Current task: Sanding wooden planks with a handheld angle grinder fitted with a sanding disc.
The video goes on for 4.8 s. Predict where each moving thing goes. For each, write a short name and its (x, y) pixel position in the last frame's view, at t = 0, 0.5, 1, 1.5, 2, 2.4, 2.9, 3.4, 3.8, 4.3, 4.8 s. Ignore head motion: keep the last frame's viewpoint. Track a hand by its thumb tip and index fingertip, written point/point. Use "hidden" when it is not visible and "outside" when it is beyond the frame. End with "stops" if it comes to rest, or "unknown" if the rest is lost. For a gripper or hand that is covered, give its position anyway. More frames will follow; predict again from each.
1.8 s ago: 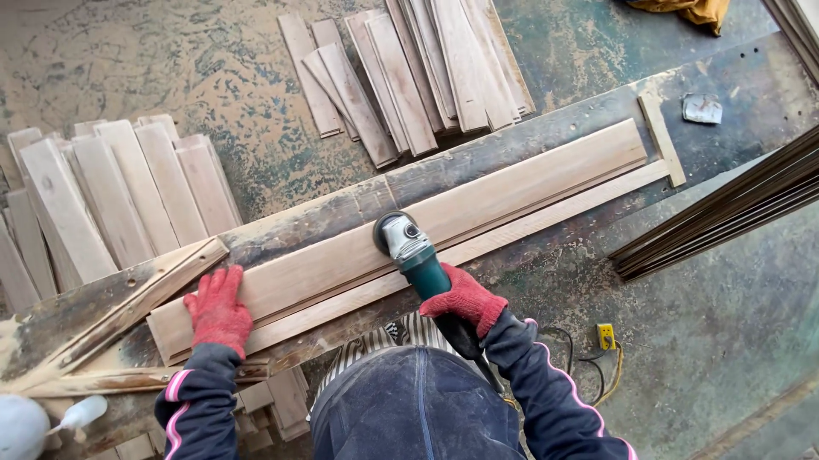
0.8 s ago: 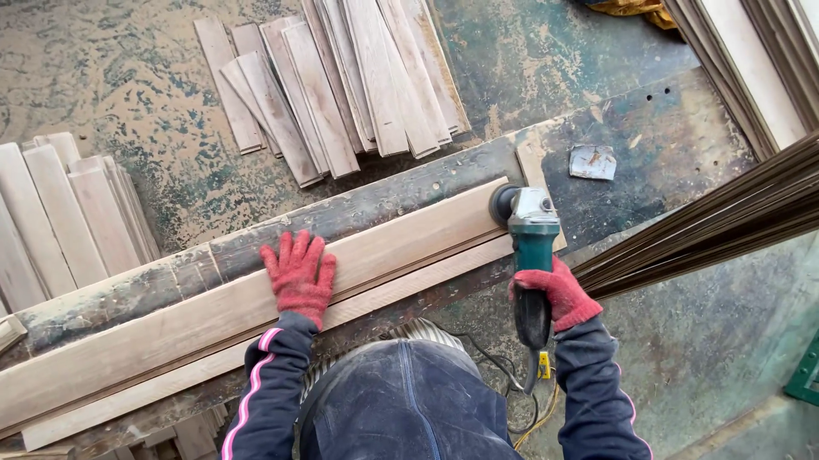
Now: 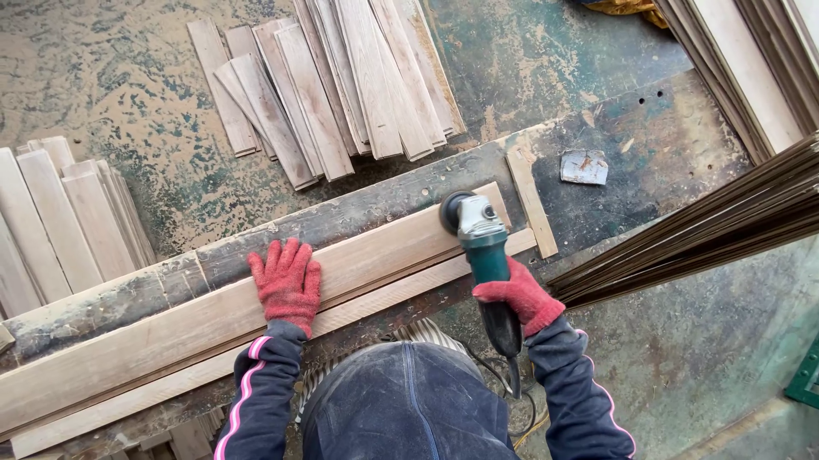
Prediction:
teal and silver angle grinder: (486, 257) (524, 237) (488, 245) (476, 272) (512, 266) (489, 268) (484, 253) (451, 268) (395, 286) (355, 282) (368, 292)
left hand: (316, 264)/(309, 247) (316, 262)/(311, 245) (317, 260)/(311, 243) (316, 259)/(310, 242) (315, 260)/(311, 244) (314, 259)/(310, 242) (311, 260)/(307, 244) (314, 264)/(307, 247) (242, 279)/(233, 263) (227, 286)/(224, 271) (233, 285)/(232, 267)
right hand: (470, 296)/(478, 268) (498, 265)/(509, 247) (466, 282)/(477, 257) (457, 314)/(466, 283) (488, 302)/(499, 280) (469, 306)/(478, 277) (465, 293)/(473, 266) (438, 310)/(444, 278) (385, 333)/(392, 295) (337, 327)/(352, 294) (351, 335)/(365, 302)

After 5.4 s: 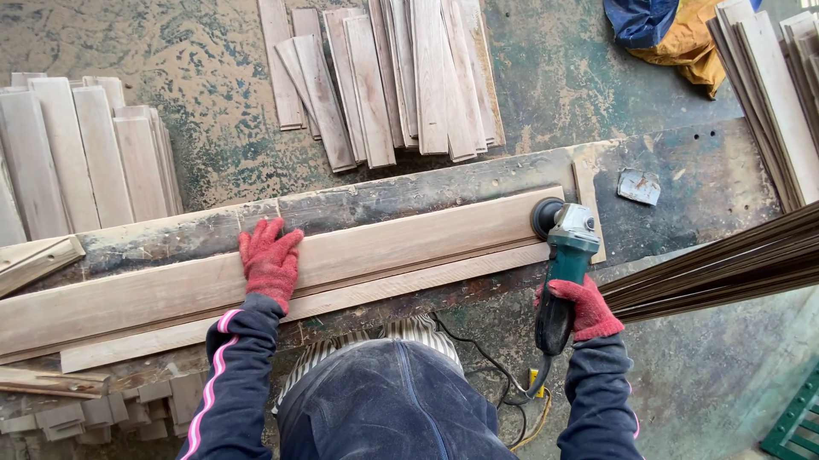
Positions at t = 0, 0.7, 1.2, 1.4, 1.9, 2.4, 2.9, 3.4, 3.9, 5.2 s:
teal and silver angle grinder: (568, 262) (389, 298) (480, 287) (540, 274) (457, 281) (298, 333) (109, 378) (286, 344) (148, 370) (157, 370)
left hand: (296, 251)/(302, 234) (303, 249)/(310, 230) (305, 252)/(312, 235) (306, 254)/(314, 238) (308, 261)/(314, 241) (110, 305)/(109, 285) (146, 374)/(165, 359) (278, 365)/(289, 350) (176, 365)/(184, 358) (162, 377)/(176, 365)
right hand: (545, 289)/(548, 272) (376, 347)/(387, 307) (458, 318)/(467, 296) (517, 301)/(520, 283) (436, 321)/(446, 292) (269, 380)/(295, 343) (76, 447)/(109, 397) (287, 413)/(299, 388) (141, 457)/(174, 408) (174, 441)/(195, 398)

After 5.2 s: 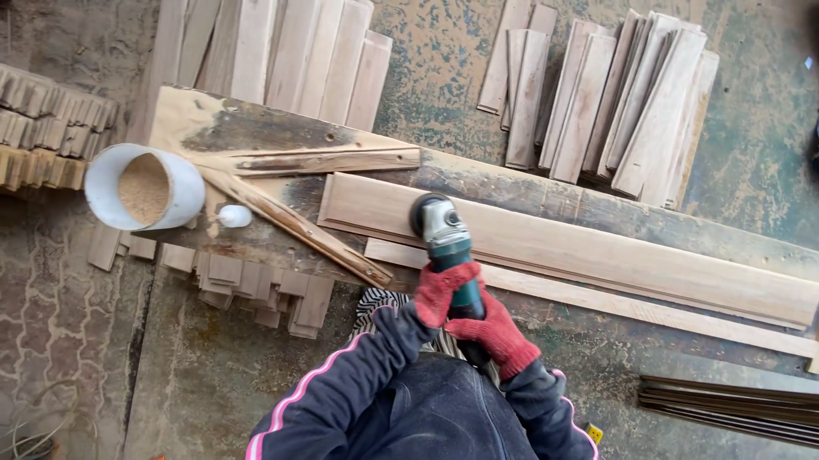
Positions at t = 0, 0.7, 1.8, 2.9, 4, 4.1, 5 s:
teal and silver angle grinder: (452, 262) (457, 270) (448, 274) (494, 279) (475, 290) (464, 287) (453, 274)
left hand: (474, 271)/(472, 266) (474, 287)/(471, 276) (466, 287)/(461, 279) (507, 295)/(501, 285) (493, 298)/(483, 292) (489, 297)/(478, 290) (477, 286)/(469, 277)
right hand: (451, 329)/(457, 301) (442, 338)/(452, 313) (433, 342)/(445, 318) (464, 340)/(471, 331) (436, 352)/(456, 338) (432, 351)/(451, 338) (433, 341)/(447, 320)

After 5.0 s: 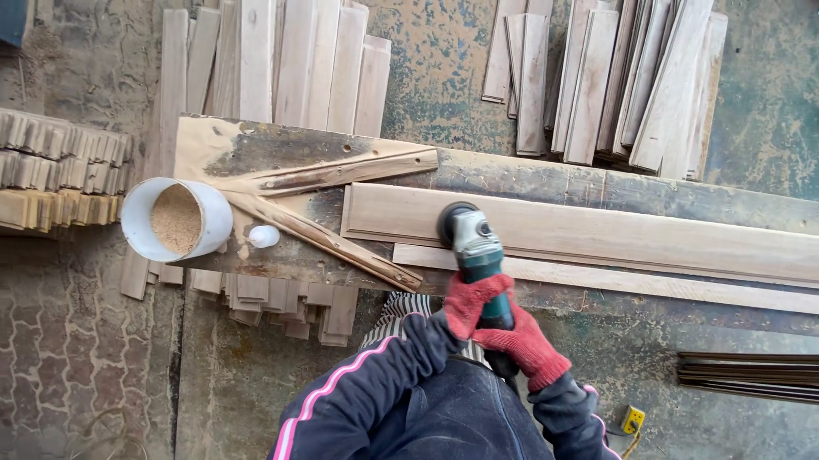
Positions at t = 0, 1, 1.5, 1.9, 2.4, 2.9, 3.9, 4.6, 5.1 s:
teal and silver angle grinder: (481, 270) (637, 258) (555, 237) (582, 245) (635, 248) (605, 243) (634, 253) (686, 258) (613, 233)
left hand: (508, 280)/(497, 271) (662, 267)/(640, 256) (586, 243)/(567, 240) (609, 255)/(588, 247) (666, 260)/(646, 252) (639, 252)/(629, 248) (669, 268)/(652, 260) (712, 273)/(686, 260) (644, 243)/(623, 237)
right hand: (470, 340)/(481, 317) (615, 313)/(614, 306) (555, 302)/(562, 288) (578, 310)/(583, 295) (636, 310)/(633, 300) (622, 305)/(608, 283) (633, 315)/(625, 299) (662, 312)/(665, 308) (619, 295)/(617, 281)

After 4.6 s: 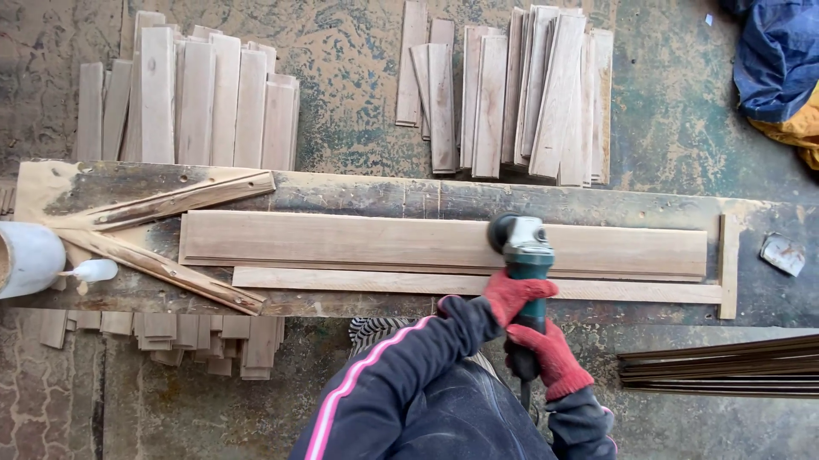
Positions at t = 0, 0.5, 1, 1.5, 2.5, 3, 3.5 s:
teal and silver angle grinder: (527, 273) (448, 253) (376, 252) (465, 274) (391, 269) (218, 286) (317, 296)
left hand: (548, 287)/(534, 275) (475, 262)/(465, 256) (411, 251)/(402, 247) (487, 286)/(479, 277) (416, 278)/(408, 271) (251, 278)/(254, 279) (333, 309)/(334, 301)
right hand: (502, 332)/(513, 327) (448, 318)/(458, 302) (381, 317)/(396, 296) (464, 339)/(467, 319) (394, 337)/(404, 317) (225, 354)/(249, 326) (321, 367)/(335, 344)

